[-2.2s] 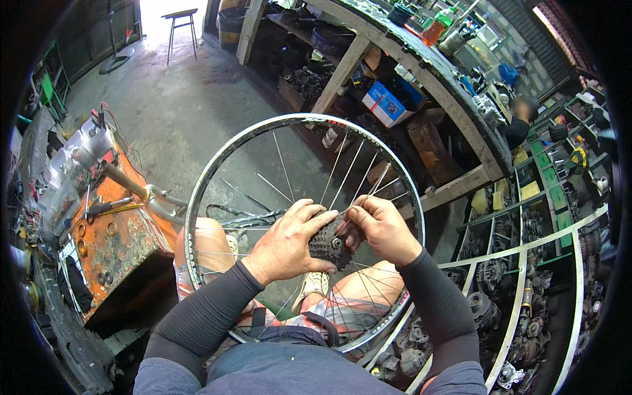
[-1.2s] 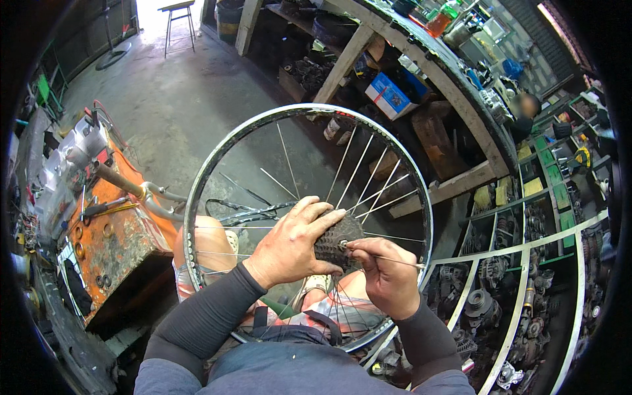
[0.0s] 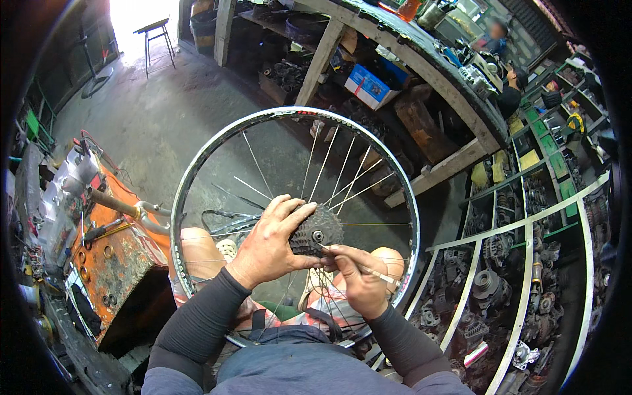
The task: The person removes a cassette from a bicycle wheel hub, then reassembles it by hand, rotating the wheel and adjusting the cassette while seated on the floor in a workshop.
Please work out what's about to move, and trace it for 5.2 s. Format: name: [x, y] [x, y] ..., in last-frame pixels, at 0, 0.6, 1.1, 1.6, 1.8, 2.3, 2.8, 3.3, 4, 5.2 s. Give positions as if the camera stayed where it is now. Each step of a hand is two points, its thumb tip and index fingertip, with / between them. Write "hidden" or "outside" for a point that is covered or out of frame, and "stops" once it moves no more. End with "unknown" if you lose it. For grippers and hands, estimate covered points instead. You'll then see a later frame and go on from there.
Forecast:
thin metal spoke tool: [361, 266] [350, 282] [374, 253] [371, 236] [361, 267] [375, 278] [334, 245] stops
right hand: [334, 262]/[331, 248] [330, 264]/[327, 252] [350, 247]/[344, 245] [353, 235]/[336, 237] [345, 263]/[335, 252] [348, 261]/[347, 252] [325, 246]/[324, 239] stops

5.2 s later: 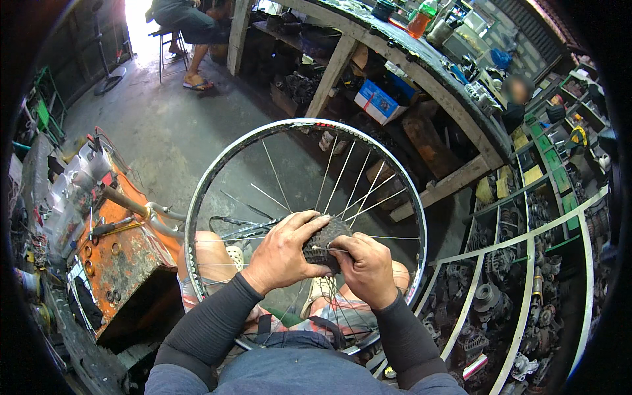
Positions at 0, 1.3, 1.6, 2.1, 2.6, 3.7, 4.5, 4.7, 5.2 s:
thin metal spoke tool: [343, 252] [391, 278] [365, 286] [362, 279] [338, 277] [384, 222] [384, 217] stops
right hand: [333, 253]/[334, 244] [364, 268]/[360, 255] [343, 274]/[341, 265] [335, 268]/[334, 259] [331, 270]/[321, 253] [354, 230]/[351, 227] [343, 268]/[333, 261] [355, 276]/[344, 261] [354, 227]/[354, 227]

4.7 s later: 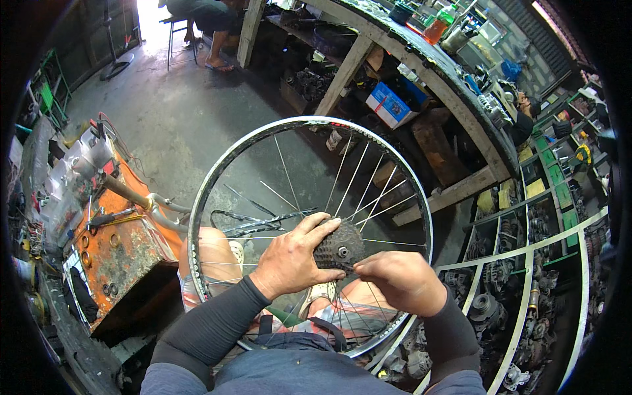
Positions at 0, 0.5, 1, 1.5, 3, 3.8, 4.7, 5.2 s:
thin metal spoke tool: [396, 222] [396, 219] [389, 228] [358, 275] [384, 254] [376, 266] [360, 299] [374, 298]
right hand: [365, 281]/[355, 266] [366, 231]/[365, 231] [360, 234]/[357, 236] [351, 274]/[347, 263] [362, 251]/[356, 251] [366, 260]/[361, 260] [336, 290]/[344, 278] [355, 285]/[363, 279]

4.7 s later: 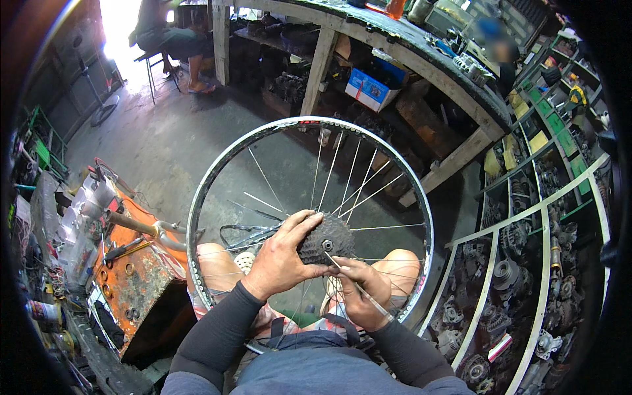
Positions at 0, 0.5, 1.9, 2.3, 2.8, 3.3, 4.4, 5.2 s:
bicycle wheel with cassette: [314, 238] [313, 236] [316, 235] [316, 238] [318, 234] [327, 237] [321, 235] [312, 236]
thin metal spoke tool: [359, 287] [373, 284] [361, 243] [388, 222] [394, 245] [386, 262] [353, 277] [389, 256]
left hand: [330, 270]/[319, 214] [332, 266]/[320, 210] [330, 264]/[320, 210] [332, 269]/[320, 214] [316, 248]/[316, 228] [312, 223]/[311, 215] [330, 269]/[318, 218] [330, 276]/[323, 222]
right hand: [335, 281]/[339, 268] [352, 274]/[356, 267] [333, 245]/[333, 240] [345, 218]/[342, 214] [365, 236]/[361, 229] [355, 250]/[349, 243] [336, 263]/[332, 251] [357, 248]/[350, 246]

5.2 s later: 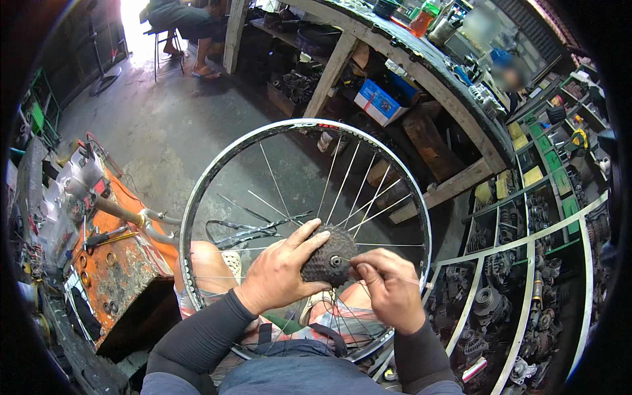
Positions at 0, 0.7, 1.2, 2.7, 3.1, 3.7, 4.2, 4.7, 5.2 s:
thin metal spoke tool: [391, 275] [372, 240] [356, 271] [355, 237] [348, 258] [336, 287] [361, 298] [333, 287] [337, 238]
left hand: [324, 287]/[325, 232] [322, 282]/[324, 226] [322, 284]/[324, 226] [322, 281]/[326, 226] [323, 277]/[323, 225] [321, 275]/[320, 227] [326, 280]/[321, 226] [318, 273]/[318, 224] [322, 282]/[318, 226]
right hand: [360, 264]/[353, 260] [343, 250]/[336, 243] [339, 256]/[335, 248] [338, 253]/[334, 244] [345, 280]/[329, 267] [328, 289]/[319, 276] [338, 288]/[335, 271] [331, 287]/[324, 268] [332, 247]/[327, 237]

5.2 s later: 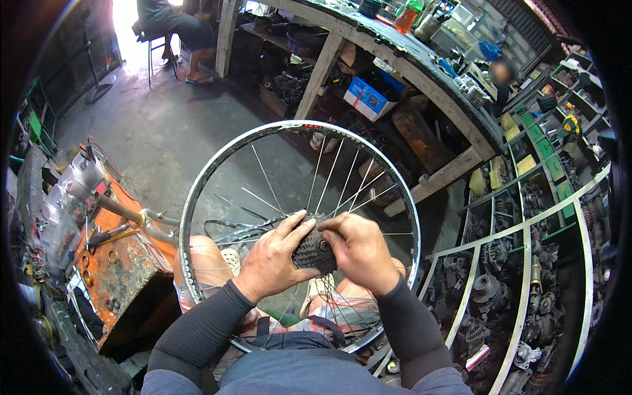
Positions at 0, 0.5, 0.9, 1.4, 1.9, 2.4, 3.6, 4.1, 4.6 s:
thin metal spoke tool: [329, 229] [341, 220] [400, 226] [374, 258] [345, 243] [364, 239] [379, 213] [376, 220] [356, 218]
left hand: [317, 274]/[311, 220] [317, 273]/[310, 219] [318, 276]/[311, 219] [316, 277]/[306, 220] [312, 273]/[305, 219] [312, 274]/[305, 219] [317, 277]/[311, 220] [318, 275]/[311, 221] [309, 245]/[317, 234]
right hand: [324, 239]/[320, 229] [331, 232]/[333, 229] [369, 225]/[365, 228] [342, 251]/[342, 243] [329, 247]/[330, 242] [326, 241]/[326, 237] [353, 223]/[349, 221] [344, 232]/[340, 229] [338, 224]/[334, 223]

